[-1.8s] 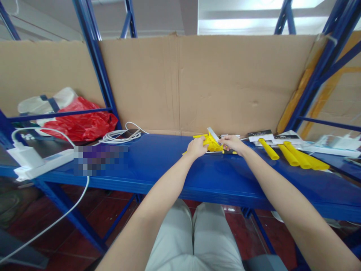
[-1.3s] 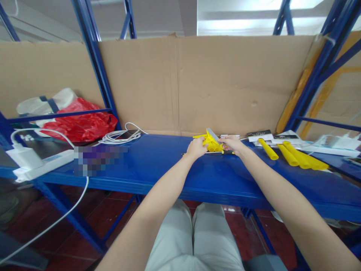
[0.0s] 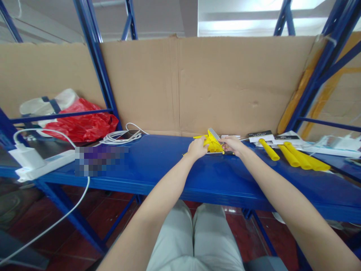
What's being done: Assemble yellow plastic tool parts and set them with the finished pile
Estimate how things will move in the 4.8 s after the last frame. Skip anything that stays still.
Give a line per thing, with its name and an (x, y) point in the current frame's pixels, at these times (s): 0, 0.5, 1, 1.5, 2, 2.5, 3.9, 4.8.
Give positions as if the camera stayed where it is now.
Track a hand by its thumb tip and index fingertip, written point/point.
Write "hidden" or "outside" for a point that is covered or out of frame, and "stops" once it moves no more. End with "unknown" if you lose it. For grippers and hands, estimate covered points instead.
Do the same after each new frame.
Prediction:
metal scraper blade: (215, 135) (215, 143) (219, 143) (222, 145) (223, 145) (224, 145) (220, 146) (220, 146)
left hand: (207, 145)/(206, 139) (206, 147)/(212, 141) (209, 147)/(216, 142) (210, 148)/(219, 143) (210, 148)/(221, 143) (210, 149)/(222, 142) (209, 149)/(215, 142) (209, 149)/(214, 142)
right hand: (214, 140)/(219, 141) (212, 144)/(217, 143) (216, 140)/(219, 141) (218, 139)/(216, 139) (217, 139)/(219, 140) (217, 138)/(220, 140) (231, 151)/(225, 151) (228, 153)/(222, 150)

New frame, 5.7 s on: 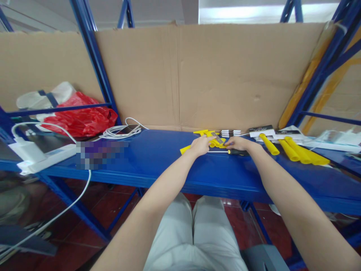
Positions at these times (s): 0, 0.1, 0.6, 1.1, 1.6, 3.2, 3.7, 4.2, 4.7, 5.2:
yellow plastic clamp plate: hidden hidden hidden (224, 140) (227, 142) (219, 138) (217, 139) (219, 142) stops

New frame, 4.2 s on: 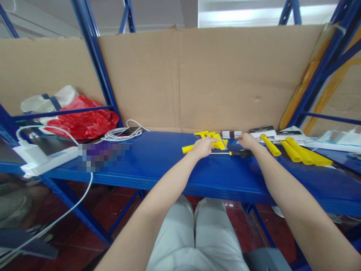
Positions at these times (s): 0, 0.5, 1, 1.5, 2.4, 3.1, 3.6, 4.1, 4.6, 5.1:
left hand: (211, 145)/(217, 141) (212, 146)/(217, 141) (212, 146)/(217, 141) (212, 147)/(217, 142) (214, 147)/(218, 143) (213, 146)/(218, 144) (213, 146)/(218, 143) (212, 145)/(217, 135) (210, 145)/(214, 135) (209, 144)/(214, 134)
right hand: (234, 140)/(230, 140) (239, 146)/(233, 144) (236, 145)/(234, 146) (233, 144)/(235, 145) (218, 138)/(219, 139) (218, 137)/(220, 134) (219, 135)/(221, 133) (213, 138)/(218, 141) stops

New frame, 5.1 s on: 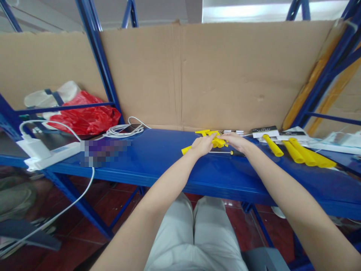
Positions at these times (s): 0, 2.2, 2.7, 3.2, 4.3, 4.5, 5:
metal scraper blade: hidden (225, 139) (225, 139) hidden hidden hidden (212, 129)
yellow plastic clamp plate: (218, 141) (221, 140) (221, 140) (220, 139) (212, 133) stops
left hand: (210, 143)/(215, 133) (212, 144)/(217, 135) (211, 145)/(217, 135) (211, 144)/(216, 133) (212, 143)/(214, 140) stops

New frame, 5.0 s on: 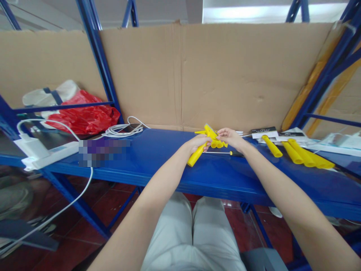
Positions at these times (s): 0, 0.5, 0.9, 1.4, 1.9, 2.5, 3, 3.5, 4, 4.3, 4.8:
yellow plastic clamp plate: (211, 133) (211, 132) (211, 131) (212, 130) (211, 129) (198, 130) (195, 131) (197, 133) (197, 133) (197, 133) (200, 134)
black and yellow screwdriver: (231, 153) (231, 153) (231, 153) (231, 153) (231, 153) (232, 153) (229, 140) (244, 131) (254, 130) (260, 129) (258, 129)
left hand: (211, 142)/(213, 139) (212, 142)/(213, 139) (212, 140)/(212, 138) (213, 139)/(213, 138) (213, 137)/(213, 135) (203, 136)/(202, 133) (199, 137)/(198, 134) (200, 138)/(201, 136) (201, 139)/(202, 136) stops
right hand: (215, 138)/(217, 134) (215, 137)/(217, 133) (215, 135)/(216, 131) (215, 136)/(217, 135) (215, 132)/(217, 135) (241, 159)/(244, 154) (235, 140)/(237, 135) (258, 113)/(263, 121) unknown

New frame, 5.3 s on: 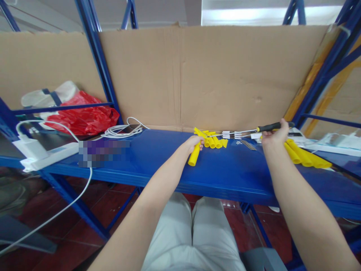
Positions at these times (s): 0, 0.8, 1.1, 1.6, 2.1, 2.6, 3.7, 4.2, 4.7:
yellow plastic clamp plate: (200, 134) (201, 133) (201, 133) (201, 134) (199, 134) (197, 132) (193, 131) stops
black and yellow screwdriver: (257, 129) (258, 129) (258, 129) (257, 128) (253, 126) (247, 125) (240, 125) stops
left hand: (203, 140)/(204, 138) (205, 140)/(205, 138) (205, 141)/(206, 138) (204, 141)/(205, 138) (203, 140)/(204, 138) (201, 140)/(202, 137) (197, 137)/(199, 137) stops
right hand: (281, 120)/(279, 124) (281, 120)/(281, 123) (281, 120)/(281, 123) (281, 119)/(280, 122) (275, 117)/(276, 121) (271, 115)/(269, 120) (268, 113)/(261, 120) (268, 115)/(266, 123) (268, 118)/(266, 124)

